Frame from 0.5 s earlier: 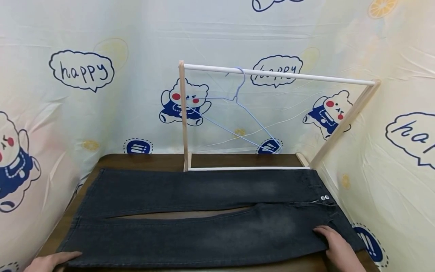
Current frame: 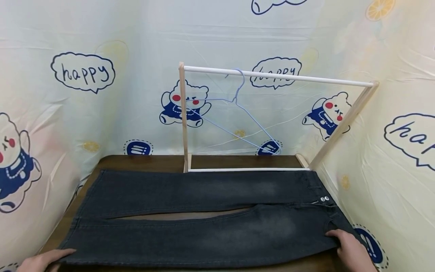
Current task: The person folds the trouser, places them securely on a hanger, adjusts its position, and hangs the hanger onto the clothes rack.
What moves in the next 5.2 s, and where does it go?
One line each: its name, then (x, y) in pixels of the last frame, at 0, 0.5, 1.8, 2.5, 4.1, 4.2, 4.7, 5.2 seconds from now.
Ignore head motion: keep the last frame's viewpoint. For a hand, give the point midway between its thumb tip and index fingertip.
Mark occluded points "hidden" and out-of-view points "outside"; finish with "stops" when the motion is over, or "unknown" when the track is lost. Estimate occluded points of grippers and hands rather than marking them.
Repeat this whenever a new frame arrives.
dark grey trousers: (211, 225) (212, 225) (208, 205) (205, 206) (204, 202) (204, 202) (204, 201) (207, 199)
right hand: (328, 244) (332, 234) (335, 207) (327, 193) (304, 188) (298, 187) (278, 191) (282, 180)

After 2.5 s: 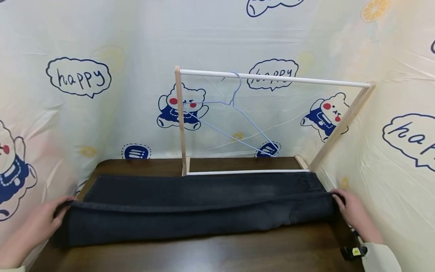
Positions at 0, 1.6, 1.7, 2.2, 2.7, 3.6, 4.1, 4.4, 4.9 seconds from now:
dark grey trousers: (204, 209) (203, 205) (203, 205) (203, 204) (206, 202) (207, 199) stops
left hand: (66, 206) (84, 201) (91, 201) (112, 205) (110, 191) (118, 194) (111, 194) stops
right hand: (326, 195) (303, 189) (298, 188) (277, 193) (281, 182) (292, 186) (300, 184) (302, 175) (298, 163)

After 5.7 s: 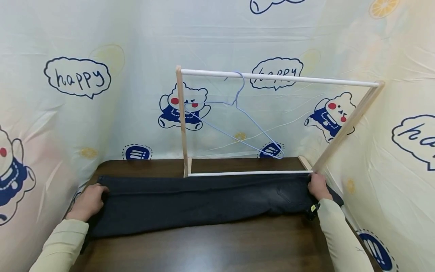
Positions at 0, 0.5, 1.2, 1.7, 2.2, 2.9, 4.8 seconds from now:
left hand: (96, 197) (94, 194) (94, 170) (103, 187) (95, 227) (122, 220) (65, 220)

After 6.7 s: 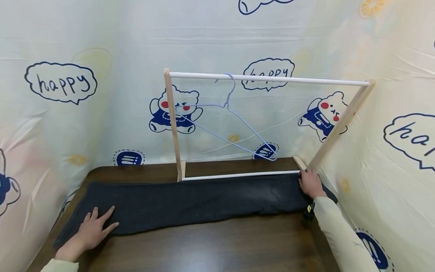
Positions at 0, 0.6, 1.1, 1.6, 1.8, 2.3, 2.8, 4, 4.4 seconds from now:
left hand: (110, 217) (110, 217) (111, 216) (116, 214) (121, 213) stops
right hand: (295, 178) (298, 165) (282, 174) (219, 215) (211, 216) (210, 214) (211, 215) (245, 201) (260, 200)

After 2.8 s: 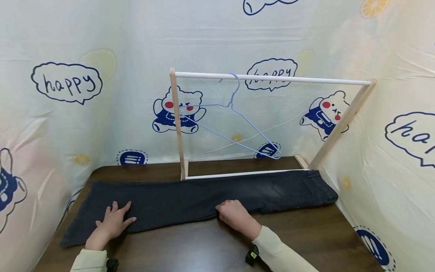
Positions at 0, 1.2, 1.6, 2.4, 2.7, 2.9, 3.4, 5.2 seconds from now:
right hand: (215, 214) (249, 199) (263, 198) (265, 211) (261, 213) (259, 207) (259, 201) unknown

